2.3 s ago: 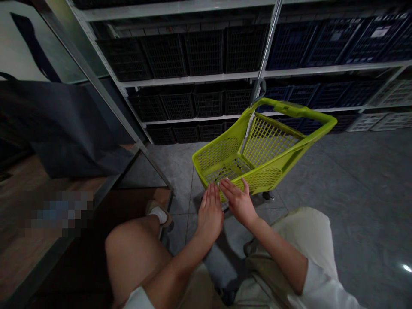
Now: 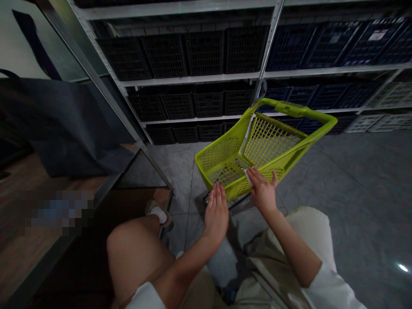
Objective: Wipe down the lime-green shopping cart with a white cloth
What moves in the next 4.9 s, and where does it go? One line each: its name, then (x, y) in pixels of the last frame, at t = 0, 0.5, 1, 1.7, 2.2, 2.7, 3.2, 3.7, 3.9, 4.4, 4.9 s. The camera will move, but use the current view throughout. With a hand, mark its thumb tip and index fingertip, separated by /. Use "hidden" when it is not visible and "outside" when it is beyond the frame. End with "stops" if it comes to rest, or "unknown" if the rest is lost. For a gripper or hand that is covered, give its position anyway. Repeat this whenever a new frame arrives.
white cloth: (248, 178) (251, 174) (231, 186) (225, 188) (229, 184) (247, 178) (247, 180) (225, 188) (241, 185) (231, 192) (230, 190)
right hand: (255, 186)/(243, 171) (257, 180)/(243, 169) (245, 190)/(229, 181) (235, 195)/(221, 184) (239, 194)/(226, 180) (253, 186)/(241, 172) (255, 186)/(242, 172) (236, 198)/(220, 185) (253, 190)/(237, 177) (244, 198)/(227, 184) (240, 201)/(226, 184)

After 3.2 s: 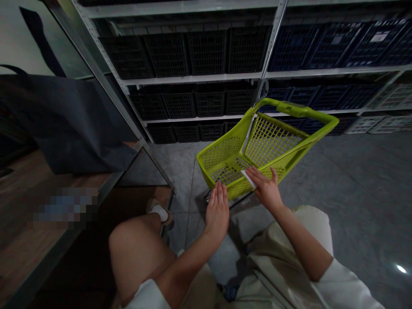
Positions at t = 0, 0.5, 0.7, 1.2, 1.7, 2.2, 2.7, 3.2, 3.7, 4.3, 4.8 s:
white cloth: (248, 179) (227, 186) (243, 184) (233, 190) (232, 188) (238, 186) (247, 181) (252, 179) (260, 175) stops
right hand: (257, 185)/(244, 171) (238, 197)/(222, 184) (255, 188)/(239, 176) (246, 196)/(229, 183) (242, 200)/(228, 182) (247, 196)/(235, 178) (254, 191)/(243, 174) (258, 188)/(247, 171) (264, 184)/(253, 167) stops

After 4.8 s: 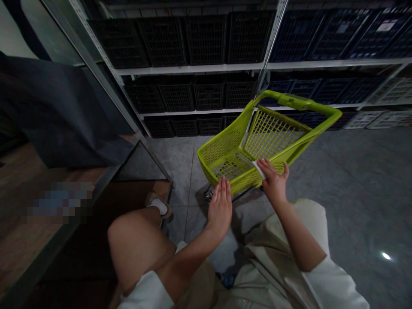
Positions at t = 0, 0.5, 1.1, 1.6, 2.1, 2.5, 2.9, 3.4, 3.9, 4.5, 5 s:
white cloth: (259, 170) (259, 170) (257, 170) (260, 170) (261, 169) (244, 182) (234, 181) (236, 184) (245, 182) (236, 183) (247, 179)
right hand: (263, 180)/(253, 164) (263, 179)/(252, 164) (261, 180)/(251, 164) (266, 177)/(254, 163) (267, 176)/(253, 163) (254, 186)/(239, 173) (248, 191)/(233, 177) (248, 192)/(235, 176) (253, 189)/(241, 172) (248, 192)/(235, 177) (255, 187)/(243, 172)

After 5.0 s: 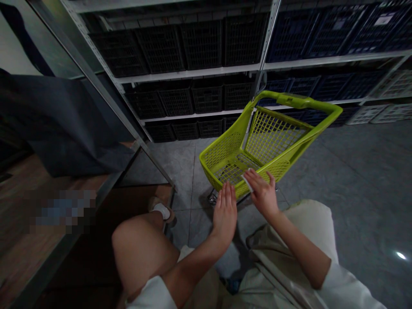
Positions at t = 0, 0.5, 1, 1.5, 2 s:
white cloth: (247, 181) (248, 181) (258, 174) (262, 171) (257, 175)
right hand: (255, 189)/(243, 174) (255, 188)/(242, 173) (263, 182)/(251, 168) (268, 179)/(256, 167) (265, 181)/(252, 169)

